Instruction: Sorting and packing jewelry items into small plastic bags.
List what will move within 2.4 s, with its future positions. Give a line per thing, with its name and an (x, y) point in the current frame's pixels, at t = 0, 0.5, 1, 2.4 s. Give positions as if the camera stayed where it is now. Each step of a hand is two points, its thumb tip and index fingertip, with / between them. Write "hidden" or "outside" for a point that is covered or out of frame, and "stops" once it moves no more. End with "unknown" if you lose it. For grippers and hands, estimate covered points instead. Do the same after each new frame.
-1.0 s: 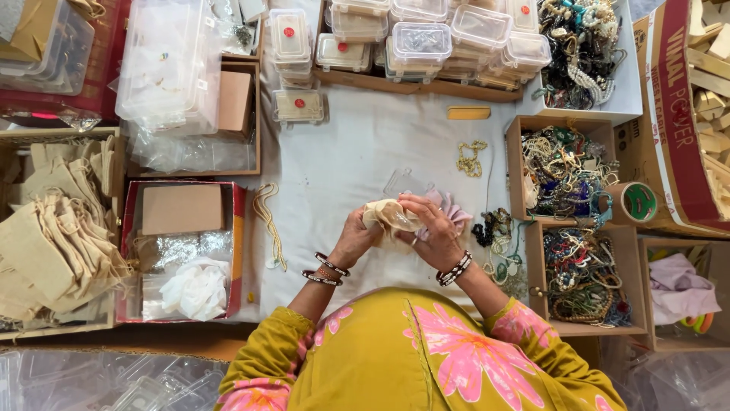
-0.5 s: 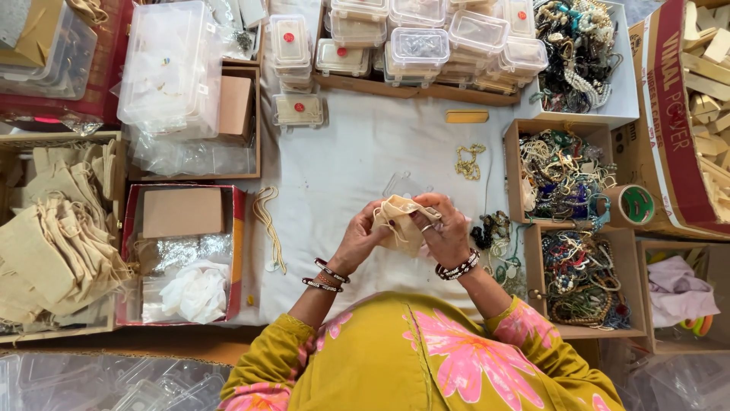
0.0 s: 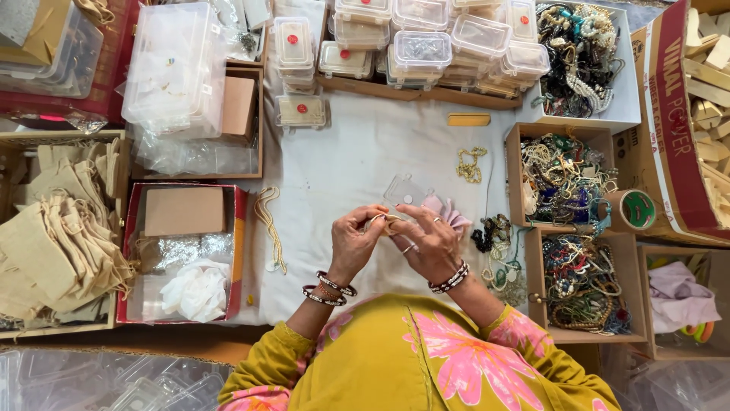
beige cloth drawstring pouch: (390, 226) (372, 212) (391, 233) (403, 234)
left hand: (383, 217)/(388, 216) (396, 234)/(399, 228) (394, 243)/(395, 220) (398, 236)/(403, 225)
right hand: (393, 234)/(393, 222) (394, 250)/(397, 232) (398, 243)/(400, 232) (406, 246)/(426, 222)

